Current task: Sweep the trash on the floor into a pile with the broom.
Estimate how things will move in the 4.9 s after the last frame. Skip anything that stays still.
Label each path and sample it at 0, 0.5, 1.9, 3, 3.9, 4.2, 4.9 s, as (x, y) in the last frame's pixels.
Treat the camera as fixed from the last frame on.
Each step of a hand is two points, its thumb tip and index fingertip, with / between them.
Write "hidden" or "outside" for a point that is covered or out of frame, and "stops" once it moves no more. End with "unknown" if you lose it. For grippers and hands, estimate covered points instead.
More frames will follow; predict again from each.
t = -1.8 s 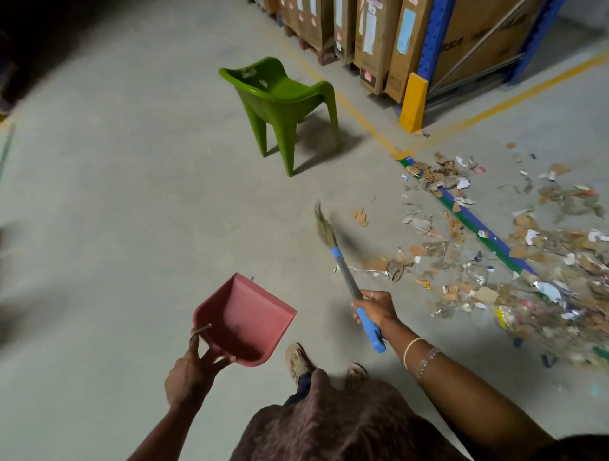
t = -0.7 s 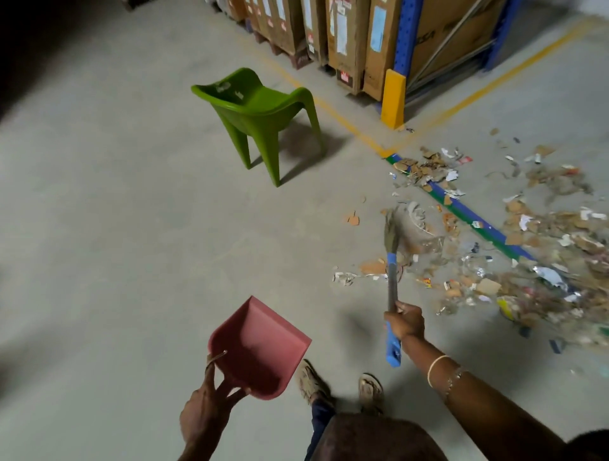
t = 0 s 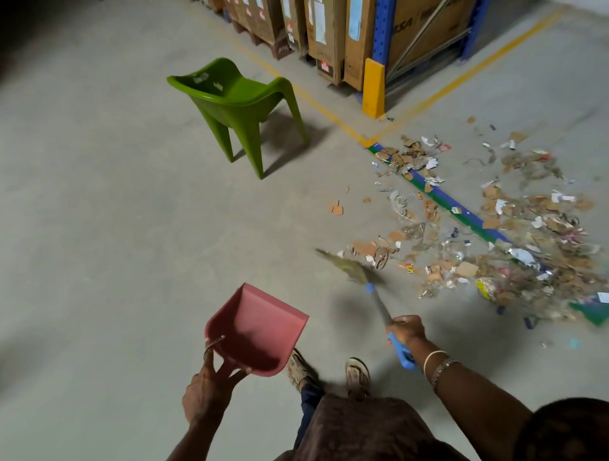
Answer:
pink plastic dustpan: (256, 330) (260, 331) (222, 268) (241, 197) (265, 152) (263, 140) (247, 129)
grass broom with blue and grey handle: (374, 296) (436, 272) (379, 244) (351, 193) (331, 195) (362, 184) (317, 126)
pile of cardboard and paper scraps: (485, 228) (498, 235) (446, 223) (438, 161) (423, 143) (413, 142) (394, 122)
left hand: (252, 365)/(214, 342) (256, 365)/(219, 344) (209, 295)/(186, 271) (228, 213)/(208, 195) (249, 160)/(241, 146) (246, 146)/(240, 135) (231, 137)/(225, 124)
right hand: (388, 335)/(387, 333) (423, 309)/(426, 308) (373, 281)/(371, 280) (351, 215)/(359, 215) (341, 222)/(348, 219) (349, 209)/(360, 208) (310, 154)/(318, 153)

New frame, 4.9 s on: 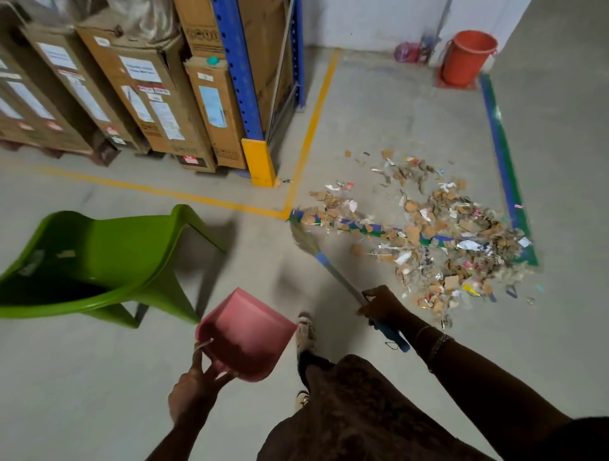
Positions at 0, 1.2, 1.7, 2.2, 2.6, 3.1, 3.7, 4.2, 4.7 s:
pink plastic dustpan: (245, 335) (252, 193) (235, 182) (221, 158) (232, 151) (230, 164) (232, 175) (232, 189) (227, 207)
grass broom with blue and grey handle: (335, 273) (391, 209) (307, 170) (276, 157) (326, 162) (272, 177) (338, 200) (324, 196) (303, 239)
pile of cardboard and paper scraps: (433, 233) (429, 187) (395, 161) (373, 147) (371, 146) (376, 148) (397, 168) (402, 170) (411, 186)
left hand: (239, 368)/(201, 348) (240, 206)/(217, 197) (216, 194)/(200, 183) (208, 162)/(197, 159) (216, 161)/(213, 147) (215, 172)/(212, 156) (216, 186)/(211, 165) (212, 199)/(207, 180) (206, 220)/(197, 205)
right hand: (360, 314)/(364, 305) (371, 234)/(374, 239) (303, 198)/(310, 201) (269, 174)/(276, 179) (307, 182)/(316, 185) (276, 203)/(283, 201) (324, 224)/(332, 231) (323, 233)/(325, 234) (311, 270)/(315, 276)

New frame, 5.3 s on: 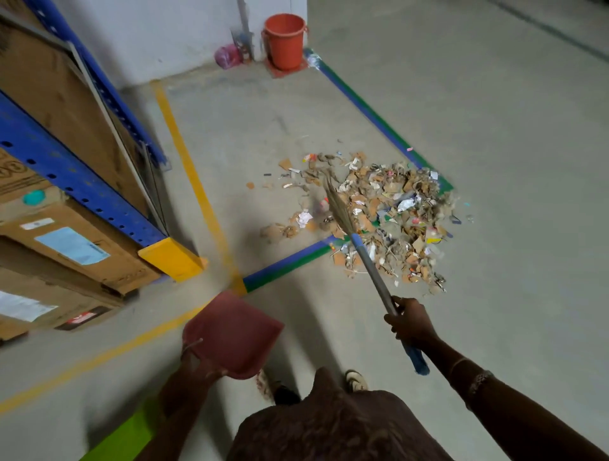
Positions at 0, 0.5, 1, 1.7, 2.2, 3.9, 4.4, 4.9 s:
pink plastic dustpan: (232, 336) (189, 303) (164, 297) (171, 248) (174, 202) (165, 145) (167, 138) (160, 116)
grass broom with blue and grey handle: (367, 261) (264, 282) (286, 247) (233, 219) (278, 209) (254, 146) (214, 106) (221, 120)
pile of cardboard and paper scraps: (385, 214) (344, 207) (352, 204) (370, 203) (370, 203) (351, 182) (347, 171) (347, 171)
left hand: (226, 368)/(199, 344) (179, 331)/(151, 313) (149, 326)/(118, 307) (156, 271)/(131, 253) (160, 220)/(139, 205) (153, 155)/(147, 147) (155, 148)/(153, 144) (145, 128)/(140, 115)
right hand: (390, 321)/(390, 309) (297, 314)/(299, 300) (283, 276)/(294, 274) (248, 245)/(249, 245) (280, 231)/(290, 237) (245, 168)/(255, 170) (213, 126)/(216, 129) (221, 132)/(231, 136)

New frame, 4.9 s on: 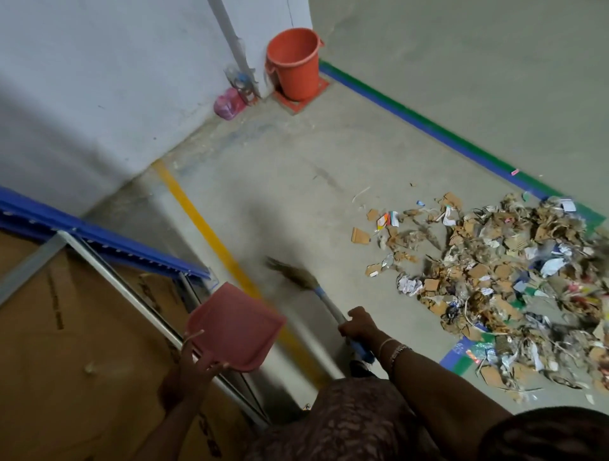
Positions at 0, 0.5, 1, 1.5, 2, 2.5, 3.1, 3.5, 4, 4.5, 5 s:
pink plastic dustpan: (234, 327) (266, 278) (256, 233) (250, 196) (275, 195) (274, 216) (281, 274) (281, 281) (279, 267) (279, 214) (277, 187)
grass broom with blue and grey handle: (325, 300) (405, 267) (339, 225) (349, 196) (367, 221) (345, 277) (384, 326) (370, 358) (434, 323) (348, 244) (391, 224)
pile of cardboard and paper scraps: (504, 283) (513, 276) (458, 244) (429, 223) (503, 280) (503, 280) (503, 280) (503, 280) (474, 287) (442, 242) (446, 224)
left hand: (225, 366)/(208, 342) (251, 301)/(239, 277) (241, 254)/(228, 226) (231, 210)/(229, 187) (253, 206)/(258, 184) (254, 231)/(255, 204) (259, 293)/(257, 260) (259, 299)/(258, 263) (256, 284)/(257, 249) (259, 230)/(263, 199) (258, 201)/(259, 173)
right hand: (341, 334)/(349, 324) (400, 307)/(405, 313) (336, 260)/(338, 266) (335, 221)/(336, 224) (349, 275)/(370, 263) (337, 314)/(352, 310) (381, 402)/(393, 385) (367, 411)/(382, 402) (405, 375)/(420, 370) (334, 283)/(352, 278) (371, 246)/(382, 252)

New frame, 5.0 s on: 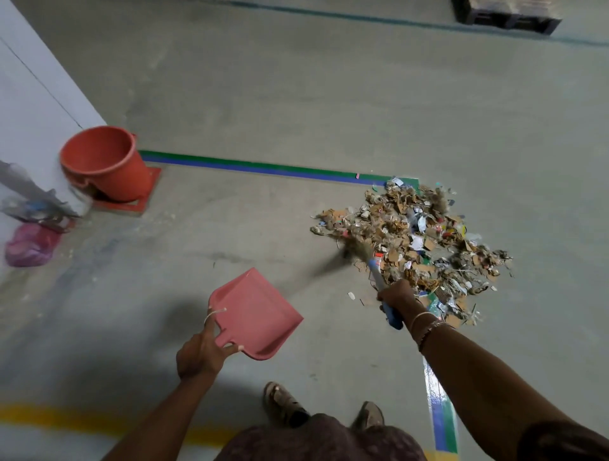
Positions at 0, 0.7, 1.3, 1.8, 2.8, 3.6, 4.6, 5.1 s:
pink plastic dustpan: (254, 315) (264, 228) (274, 180) (262, 182) (247, 185) (247, 181) (255, 191) (246, 192)
grass broom with blue and grey handle: (376, 273) (334, 218) (371, 198) (361, 204) (306, 223) (332, 192) (314, 230) (343, 237)
pile of cardboard and paper scraps: (417, 247) (422, 207) (419, 182) (377, 167) (352, 160) (397, 179) (382, 193) (367, 187)
left hand: (246, 347)/(219, 314) (253, 249)/(237, 221) (260, 194)/(249, 169) (243, 188)/(242, 163) (226, 194)/(228, 167) (229, 188)/(226, 161) (235, 198)/(236, 172) (225, 200)/(229, 175)
right hand: (376, 303)/(386, 301) (338, 248)/(342, 243) (368, 222)/(371, 221) (337, 241)/(350, 237) (289, 243)/(286, 241) (322, 214)/(327, 216) (308, 257)/(320, 256) (316, 274)/(334, 275)

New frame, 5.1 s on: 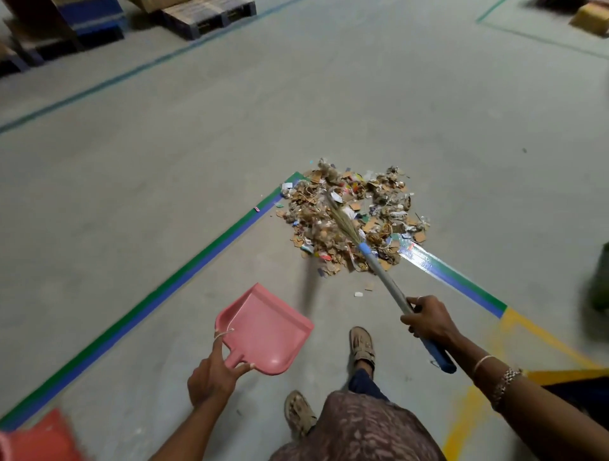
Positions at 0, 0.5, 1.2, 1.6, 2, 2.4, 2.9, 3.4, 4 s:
pink plastic dustpan: (263, 330) (282, 329) (288, 296) (295, 266) (292, 234) (303, 208) (299, 173) (298, 154) (325, 145)
grass broom with blue and grey handle: (379, 270) (389, 325) (428, 279) (394, 302) (378, 245) (396, 217) (406, 208) (389, 177) (431, 178)
pile of cardboard and paper scraps: (349, 217) (347, 214) (347, 214) (347, 214) (353, 198) (350, 177) (337, 142) (334, 124) (365, 137)
left hand: (256, 362)/(224, 335) (272, 359)/(244, 328) (275, 320)/(249, 287) (281, 281)/(260, 251) (279, 247)/(261, 219) (289, 217)/(277, 191) (283, 180)/(278, 157) (285, 159)/(278, 142) (313, 149)/(301, 133)
right hand: (405, 321)/(409, 304) (426, 365)/(424, 351) (437, 329)/(436, 328) (376, 330)/(382, 322) (369, 271)/(371, 270) (392, 255)/(395, 250) (389, 226)/(399, 230) (379, 206)/(392, 204) (425, 198)/(431, 201)

